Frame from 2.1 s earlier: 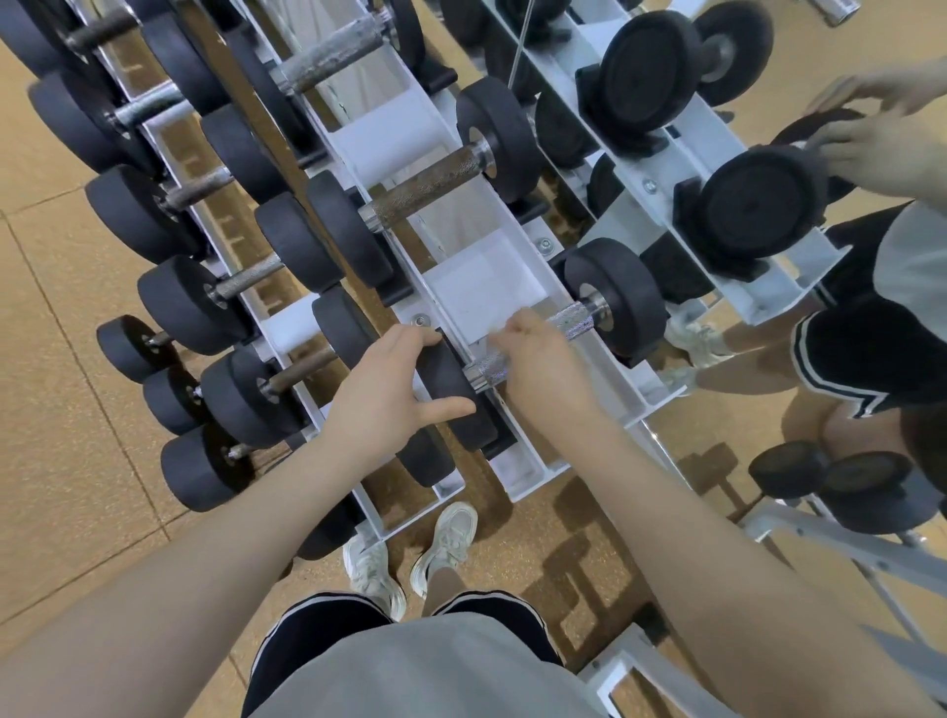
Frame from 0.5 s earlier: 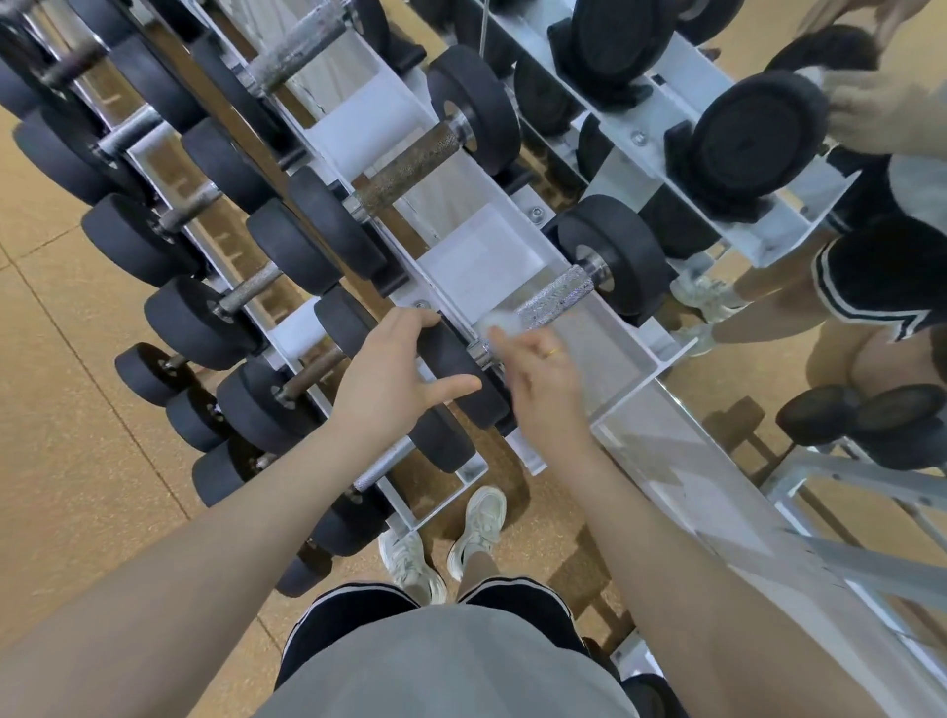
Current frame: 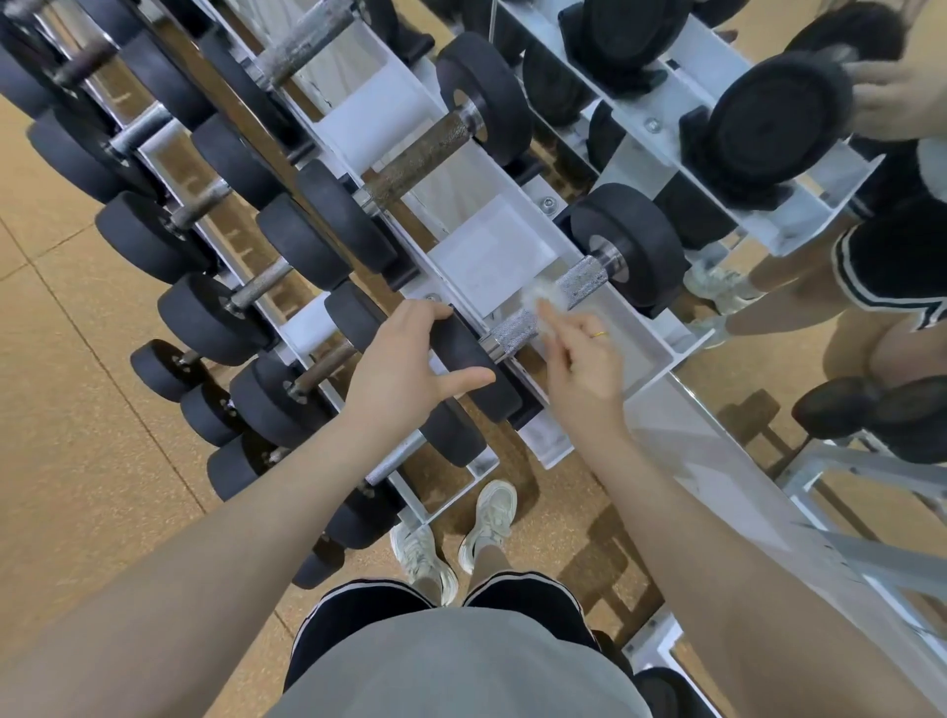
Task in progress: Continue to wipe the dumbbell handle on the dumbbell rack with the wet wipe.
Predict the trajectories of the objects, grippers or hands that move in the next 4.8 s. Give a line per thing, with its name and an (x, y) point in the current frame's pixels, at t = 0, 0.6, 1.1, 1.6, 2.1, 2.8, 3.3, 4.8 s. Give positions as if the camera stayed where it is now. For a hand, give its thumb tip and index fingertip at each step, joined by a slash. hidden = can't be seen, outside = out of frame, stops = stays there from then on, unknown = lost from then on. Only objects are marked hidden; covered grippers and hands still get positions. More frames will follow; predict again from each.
stained white wet wipe: (540, 296) (601, 294) (607, 296) (556, 333) (574, 304) (471, 463) (402, 665) (198, 539)
left hand: (492, 366)/(451, 299) (491, 368)/(449, 302) (492, 367)/(451, 302) (491, 367)/(450, 301) (482, 370)/(453, 303) (472, 455)/(478, 397) (393, 643)/(393, 645) (181, 507)/(177, 522)
right hand: (544, 330)/(535, 295) (592, 301)/(589, 290) (589, 315)/(603, 307) (555, 347)/(562, 337) (586, 321)/(566, 331) (463, 479)/(445, 458) (426, 648)/(414, 647) (242, 534)/(205, 531)

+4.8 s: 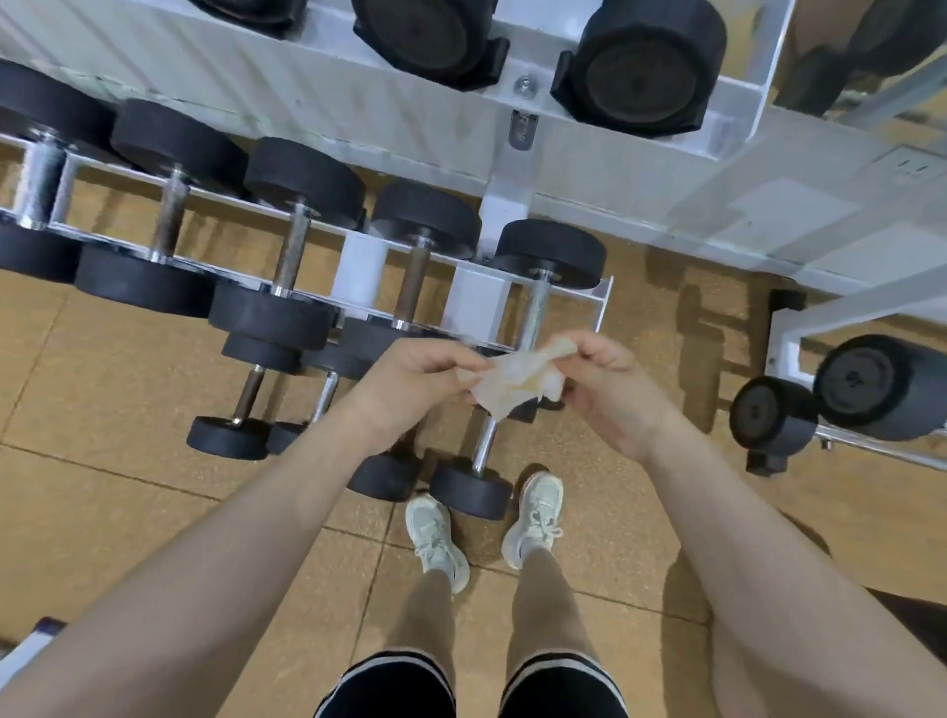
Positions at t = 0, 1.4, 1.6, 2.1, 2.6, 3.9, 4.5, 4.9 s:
stained white wet wipe: (521, 378) (539, 284) (532, 312) (543, 292) (558, 301) hidden (557, 317) (539, 318)
left hand: (474, 373)/(503, 360) (529, 378)/(524, 365) (533, 382)/(522, 365) (507, 398)/(511, 362) (503, 401)/(507, 357) (503, 374)/(504, 355) (508, 375)/(506, 362) (516, 373)/(506, 362)
right hand: (544, 359)/(531, 355) (550, 292)/(538, 280) (534, 319)/(521, 316) (547, 300)/(536, 292) (558, 292)/(549, 279) (548, 291)/(526, 297) (565, 315)/(553, 301) (542, 324)/(531, 317)

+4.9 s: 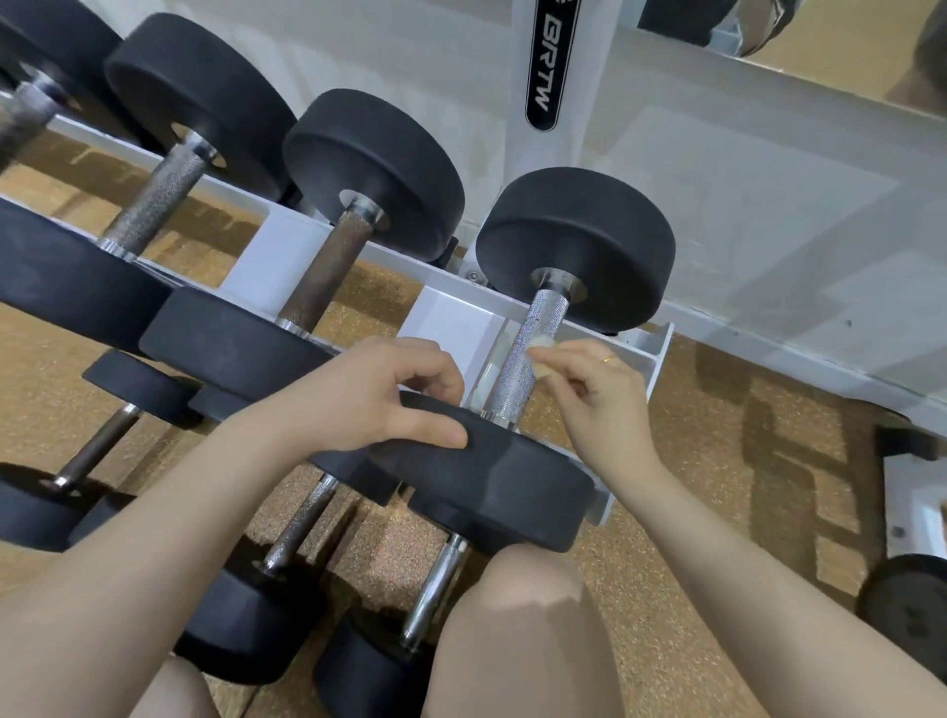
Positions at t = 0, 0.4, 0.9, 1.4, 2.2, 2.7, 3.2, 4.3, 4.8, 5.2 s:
stained white wet wipe: (540, 354) (570, 329) (552, 358) (538, 430) (577, 316) (567, 334) hidden (523, 353) (525, 377) (228, 295)
left hand: (469, 436)/(454, 413) (466, 435)/(458, 410) (467, 433)/(461, 409) (468, 435)/(466, 410) (465, 433)/(463, 410) (466, 430)/(464, 407) (446, 423)/(463, 407) (460, 397)/(465, 400) (412, 382)/(432, 354) (20, 297)/(82, 284)
right hand: (545, 368)/(526, 350) (575, 318)/(572, 317) (563, 356)/(545, 349) (534, 438)/(527, 431) (568, 322)/(565, 305) (580, 340)/(561, 341) (510, 382)/(483, 402) (548, 350)/(533, 345) (542, 362)/(522, 350) (255, 306)/(229, 263)

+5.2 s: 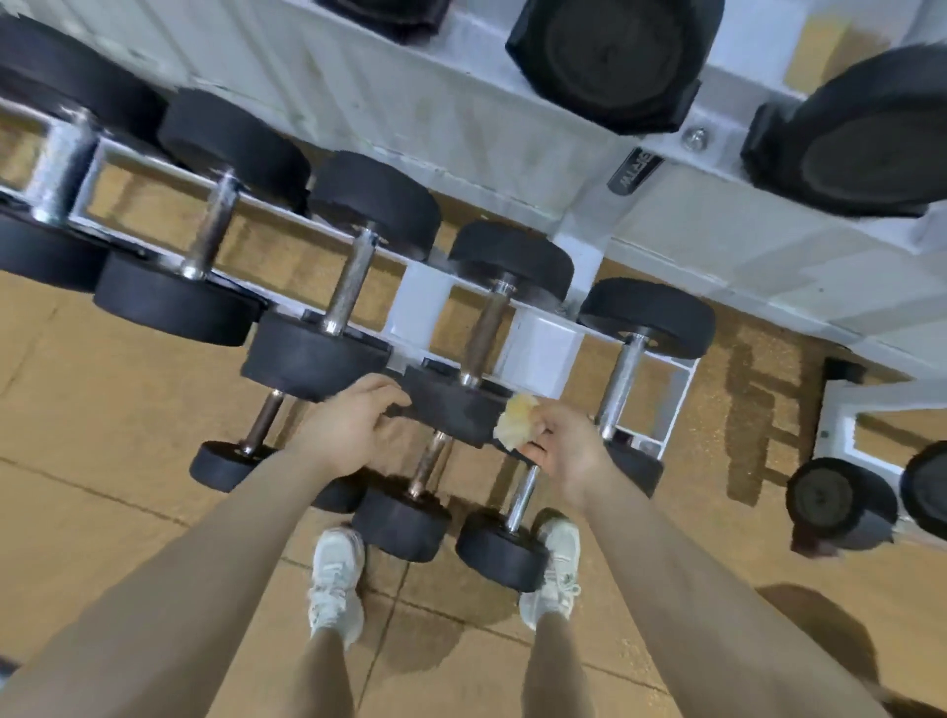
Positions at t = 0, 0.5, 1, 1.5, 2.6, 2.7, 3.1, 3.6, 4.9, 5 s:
stained white wet wipe: (516, 422) (472, 406) (510, 303) (504, 323) (470, 360) (466, 363) (470, 330) hidden (501, 323) (487, 371)
left hand: (397, 420)/(405, 400) (405, 389)/(419, 360) (435, 386)/(446, 371) stops
right hand: (526, 423)/(518, 409) (480, 400)/(479, 388) (511, 298)/(511, 292) (513, 323)/(508, 316) (477, 369)/(471, 378) (477, 354)/(475, 363) (489, 335)/(479, 333) (500, 331)/(483, 325) (504, 326)/(500, 315) (497, 374)/(488, 362)

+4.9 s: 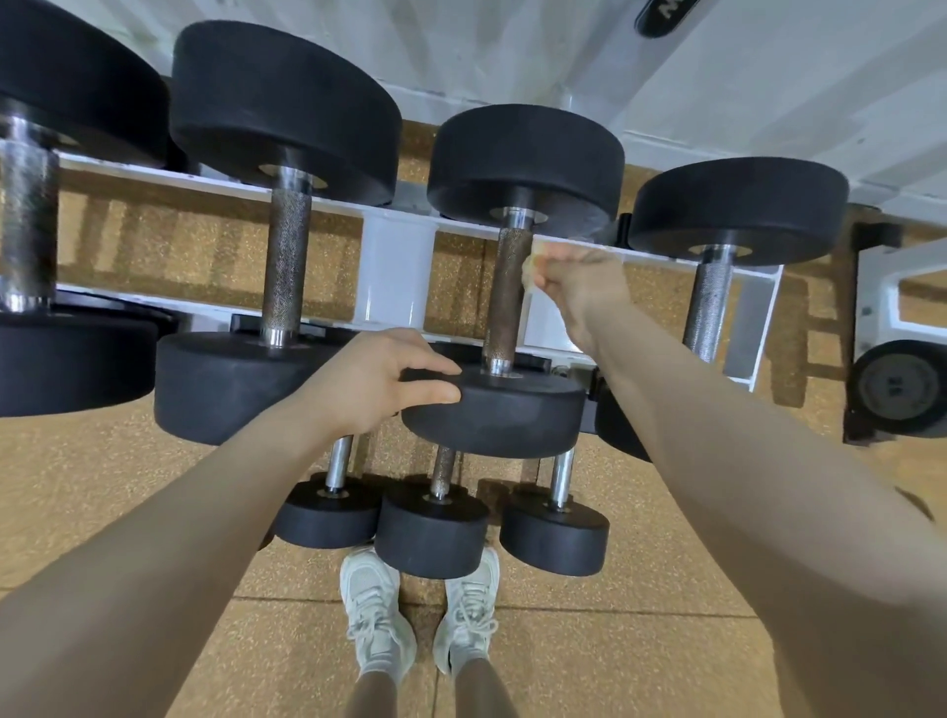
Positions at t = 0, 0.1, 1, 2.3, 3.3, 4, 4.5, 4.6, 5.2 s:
stained white wet wipe: (531, 272) (523, 347) (534, 288) (542, 239) (496, 339) (59, 541) outside outside outside
left hand: (454, 388)/(465, 364) (454, 389)/(463, 363) (456, 392)/(464, 366) (459, 387)/(469, 363) (439, 374)/(448, 341) (36, 509)/(65, 437) outside outside outside/(35, 313)
right hand: (535, 276)/(529, 261) (537, 347)/(521, 334) (544, 292)/(536, 281) (549, 251)/(541, 230) (506, 346)/(491, 321) (99, 517)/(58, 513) outside outside (18, 310)/(53, 224)

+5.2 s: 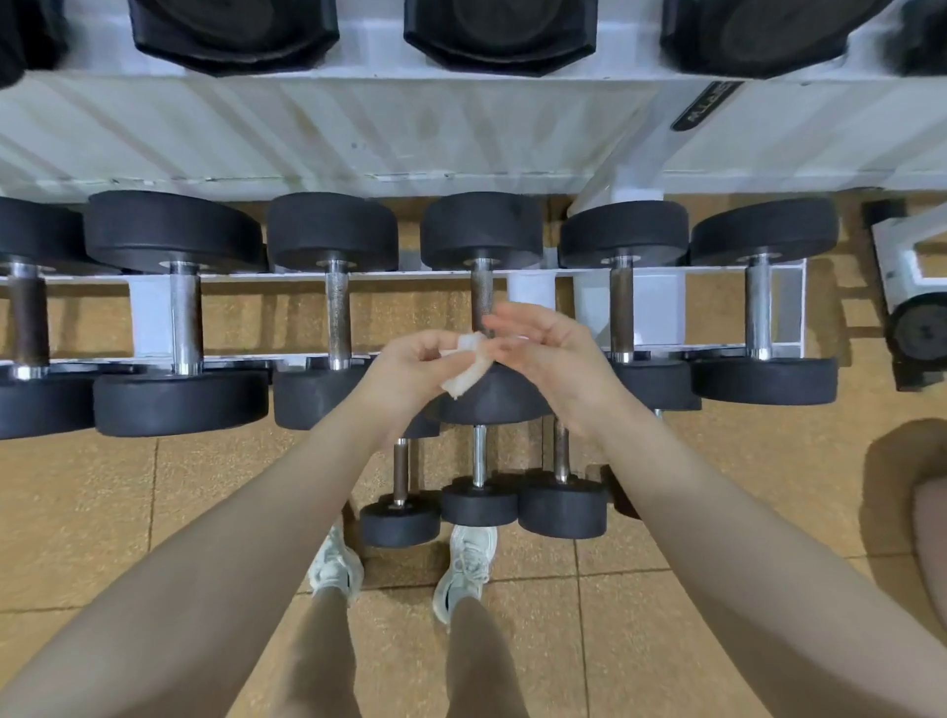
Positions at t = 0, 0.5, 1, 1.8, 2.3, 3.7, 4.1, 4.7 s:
stained white wet wipe: (468, 363) (472, 331) (525, 308) (507, 305) (500, 350) (500, 325) (499, 315) (495, 324)
left hand: (470, 353)/(479, 348) (487, 325)/(475, 289) (453, 331)/(459, 329) (452, 377)/(468, 364) stops
right hand: (496, 345)/(489, 310) (476, 329)/(473, 320) (536, 305)/(534, 302) (516, 303)/(511, 298) (503, 344)/(502, 357) (508, 329)/(501, 319) (498, 316)/(495, 311) (494, 317)/(496, 318)

